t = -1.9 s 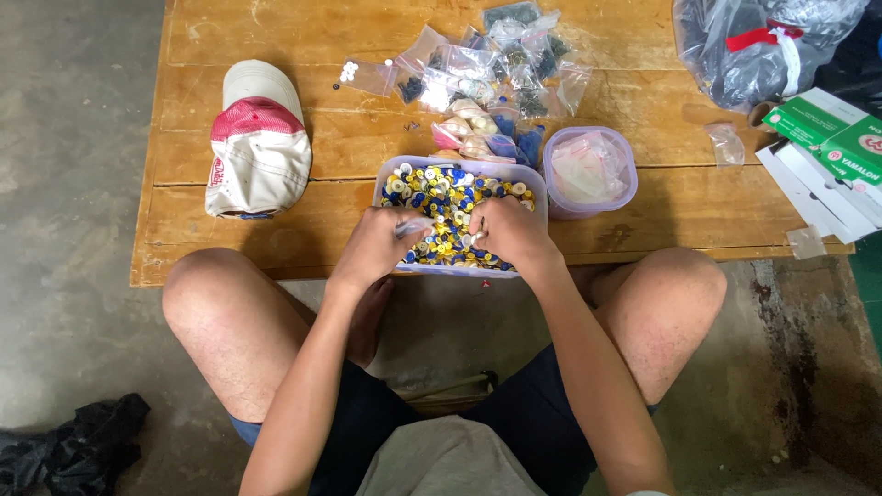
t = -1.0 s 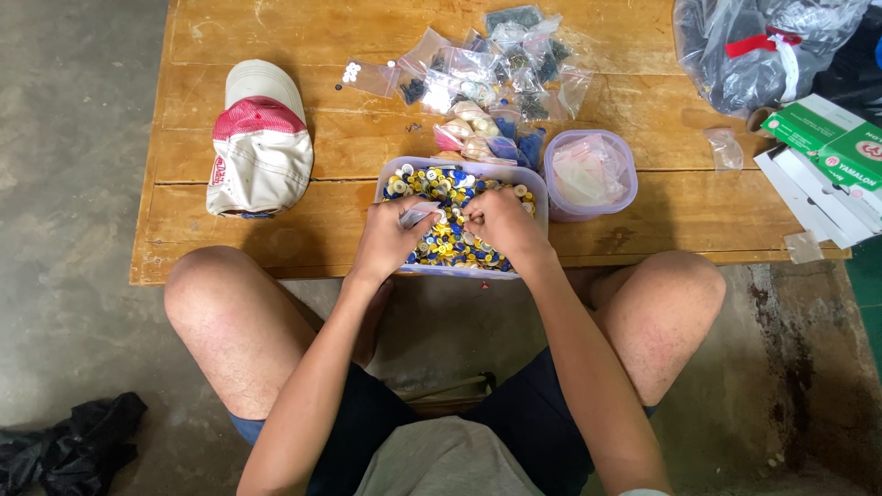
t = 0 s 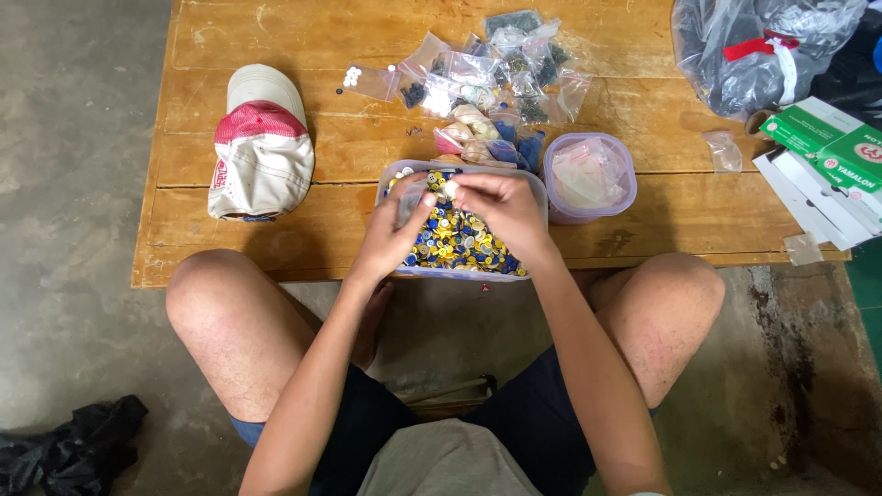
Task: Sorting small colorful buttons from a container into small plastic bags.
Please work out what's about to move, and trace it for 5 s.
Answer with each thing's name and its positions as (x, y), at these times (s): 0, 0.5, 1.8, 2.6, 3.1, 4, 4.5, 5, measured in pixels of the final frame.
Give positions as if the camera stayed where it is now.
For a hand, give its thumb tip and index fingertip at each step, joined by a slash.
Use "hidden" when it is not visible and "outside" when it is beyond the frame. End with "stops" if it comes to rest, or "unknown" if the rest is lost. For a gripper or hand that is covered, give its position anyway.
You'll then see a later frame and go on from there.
small clear zip bag of white buttons: (409, 201) (423, 217) (431, 218) (420, 209) (410, 202) (405, 194) (376, 201) (398, 202)
round white button: (451, 189) (452, 187) (444, 210) hidden hidden hidden hidden hidden
left hand: (430, 192)/(428, 173) (450, 222)/(446, 213) (462, 227)/(442, 204) (443, 210)/(437, 196) (423, 194)/(420, 196) (392, 181)/(406, 175) (365, 190)/(371, 166) (418, 204)/(404, 178)
right hand: (458, 194)/(453, 177) (461, 196)/(451, 178) (454, 211)/(435, 191) (468, 192)/(453, 173) (478, 234)/(477, 217) (456, 207)/(444, 191) (426, 253)/(414, 245) (469, 217)/(468, 201)

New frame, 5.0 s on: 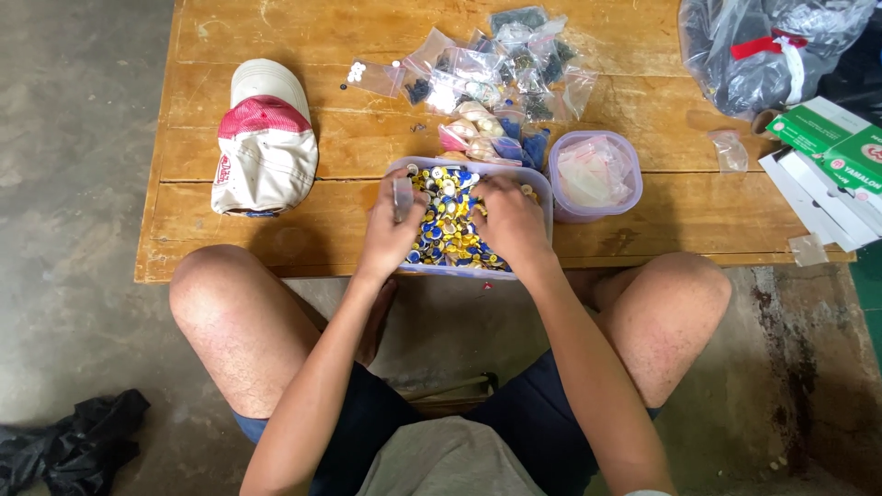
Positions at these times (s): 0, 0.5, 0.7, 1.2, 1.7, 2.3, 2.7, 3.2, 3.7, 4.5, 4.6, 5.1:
small clear zip bag of white buttons: (402, 198) (421, 209) (416, 204) (422, 210) (404, 201) (400, 200) (395, 201) (407, 207) (432, 216) (415, 179) (405, 176) (408, 181)
left hand: (422, 201)/(408, 174) (437, 216)/(426, 192) (432, 200)/(426, 181) (437, 218)/(437, 197) (425, 199)/(426, 184) (416, 197)/(420, 186) (416, 193)/(418, 184) (439, 202)/(437, 193) (429, 187)/(451, 227) (423, 189)/(422, 174) (428, 192)/(408, 169) (424, 188)/(410, 167)
right hand: (474, 214)/(472, 198) (477, 212)/(472, 197) (459, 213)/(458, 201) (457, 203)/(457, 201) (477, 203)/(468, 182) (464, 221)/(465, 204) (437, 234)/(431, 221) (445, 201)/(438, 194) (447, 193)/(441, 188) (468, 194)/(464, 196) (453, 230)/(444, 236) (437, 253)/(439, 246)

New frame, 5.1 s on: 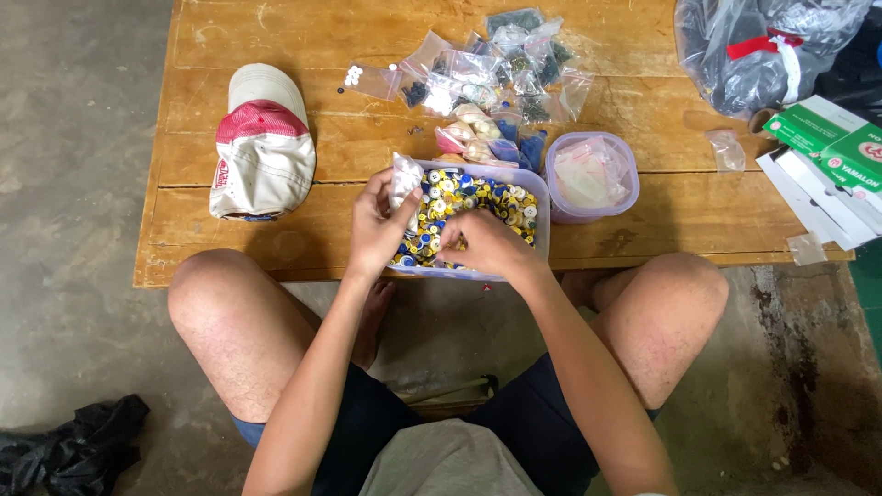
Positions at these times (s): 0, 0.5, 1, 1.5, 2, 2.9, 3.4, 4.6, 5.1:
small clear zip bag of white buttons: (405, 185) (409, 186) (413, 199) (411, 197) (400, 191) (417, 200) (425, 204) (389, 187) (386, 188)
left hand: (421, 191)/(407, 170) (422, 195)/(410, 172) (439, 212)/(425, 186) (433, 207)/(426, 188) (422, 195)/(412, 182) (434, 211)/(426, 188) (436, 221)/(433, 191) (393, 177)/(397, 169) (400, 182)/(395, 172)
right hand: (435, 256)/(436, 249) (435, 259)/(427, 253) (439, 215)/(437, 203) (451, 206)/(439, 197) (434, 228)/(426, 218) (454, 198)/(447, 189) (466, 193)/(454, 182) (421, 240)/(416, 233) (425, 233)/(418, 225)

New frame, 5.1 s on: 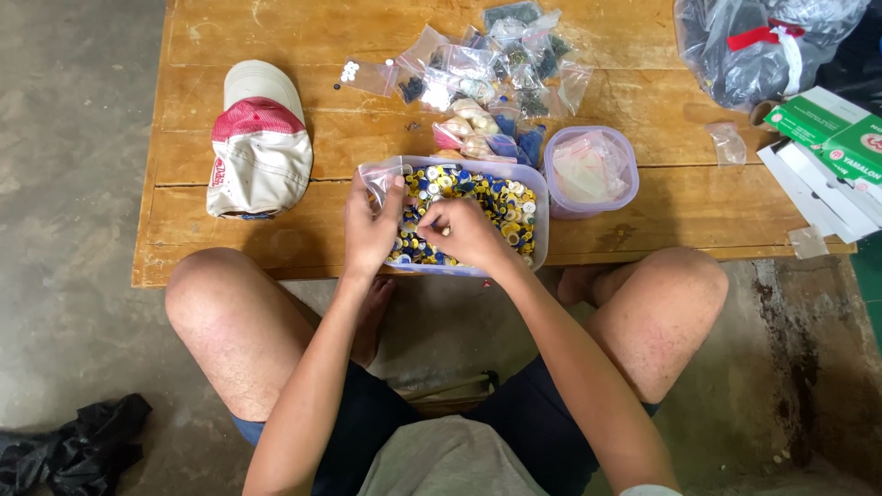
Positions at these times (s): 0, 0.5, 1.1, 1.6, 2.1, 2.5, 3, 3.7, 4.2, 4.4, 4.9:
small clear zip bag of white buttons: (382, 185) (380, 183) (399, 193) (415, 198) (420, 201) (383, 186) (382, 187) (387, 190) (383, 184) (384, 184) (398, 187)
round white button: hidden hidden (431, 193) (443, 178) hidden hidden hidden hidden hidden hidden hidden
left hand: (397, 178)/(391, 169) (394, 180)/(389, 171) (421, 199)/(405, 183) (403, 185)/(426, 180) (421, 189)/(435, 179) (399, 183)/(394, 164) (391, 180)/(381, 164) (400, 182)/(387, 167) (406, 180)/(383, 163) (409, 182)/(385, 164) (427, 193)/(402, 168)
right hand: (422, 230)/(416, 222) (409, 233)/(404, 224) (431, 199)/(429, 194) (448, 181)/(447, 165) (445, 181)/(432, 169) (439, 238)/(428, 229) (441, 224)/(434, 213) (446, 207)/(436, 191) (434, 191)/(431, 191) (430, 189)/(430, 191) (435, 186)/(433, 171)

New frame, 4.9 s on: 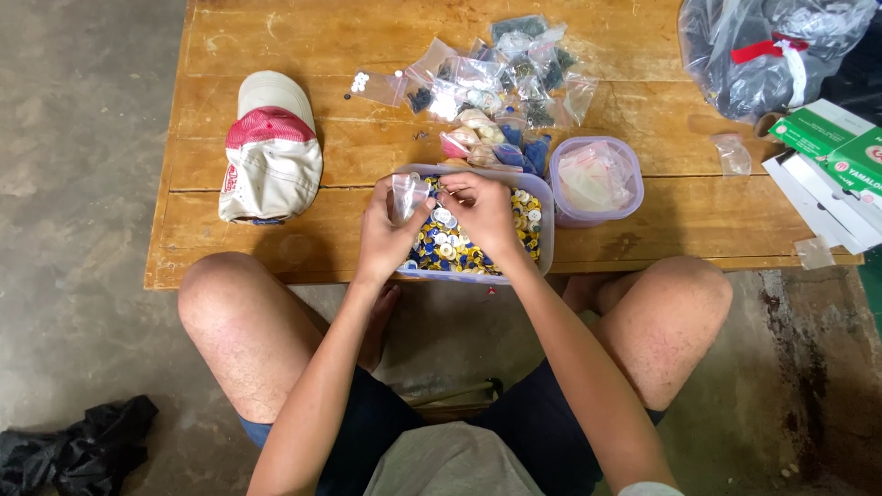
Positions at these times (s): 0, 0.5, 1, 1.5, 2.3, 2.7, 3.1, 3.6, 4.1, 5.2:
small clear zip bag of white buttons: (407, 196) (407, 200) (407, 199) (414, 203) (426, 215) (436, 193) (439, 197) (435, 207) stops
left hand: (435, 201)/(410, 177) (433, 207)/(416, 178) (427, 202)/(411, 183) (443, 210)/(426, 183) (450, 232)/(439, 187) (432, 213)/(411, 174) (432, 214)/(414, 174) (439, 225)/(427, 184) (437, 229)/(434, 197) (441, 226)/(438, 199)
right hand: (443, 196)/(441, 181) (439, 205)/(439, 188) (439, 200)/(437, 186) (452, 190)/(448, 178) (452, 209)/(439, 205) (479, 203)/(457, 194) (478, 208)/(449, 195) (462, 217)/(448, 198) (455, 220)/(446, 205) (459, 218)/(449, 211)

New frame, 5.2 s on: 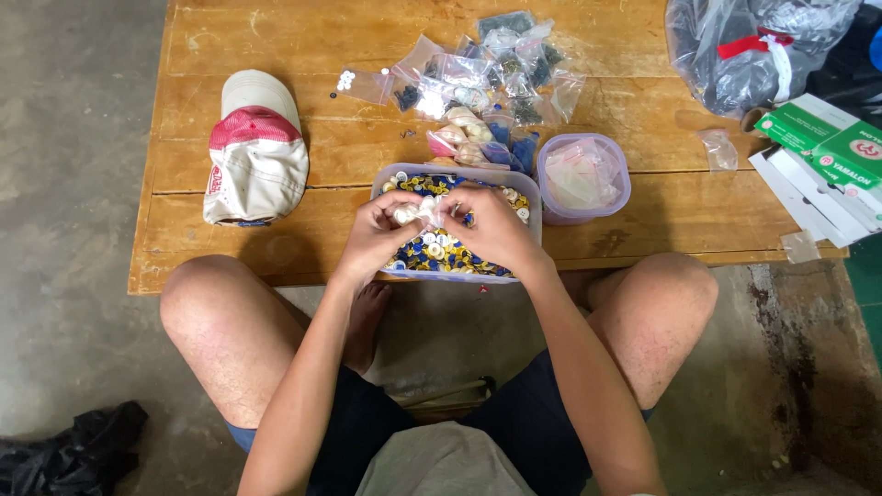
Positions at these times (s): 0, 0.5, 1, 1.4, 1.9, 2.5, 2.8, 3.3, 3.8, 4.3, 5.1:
small clear zip bag of white buttons: (418, 212) (404, 191) (398, 196) (394, 198) (386, 208) (417, 227) (407, 227) (359, 202) (358, 200) (386, 213) (403, 214)
left hand: (428, 225)/(424, 198) (410, 210)/(395, 205) (397, 184)/(417, 194) (404, 200)/(384, 199) (400, 195)/(409, 195) (417, 232)/(425, 223) (416, 221)/(435, 213) (380, 185)/(387, 182) (376, 184)/(386, 181) (399, 200)/(414, 192) (405, 214)/(422, 197)
right hand: (445, 218)/(435, 210) (480, 198)/(473, 192) (475, 211)/(478, 195) (462, 213)/(460, 207) (442, 229)/(420, 223) (463, 243)/(446, 249) (442, 248)/(426, 252) (436, 225)/(414, 224) (434, 231)/(412, 224) (482, 206)/(464, 193) (489, 213)/(478, 198)

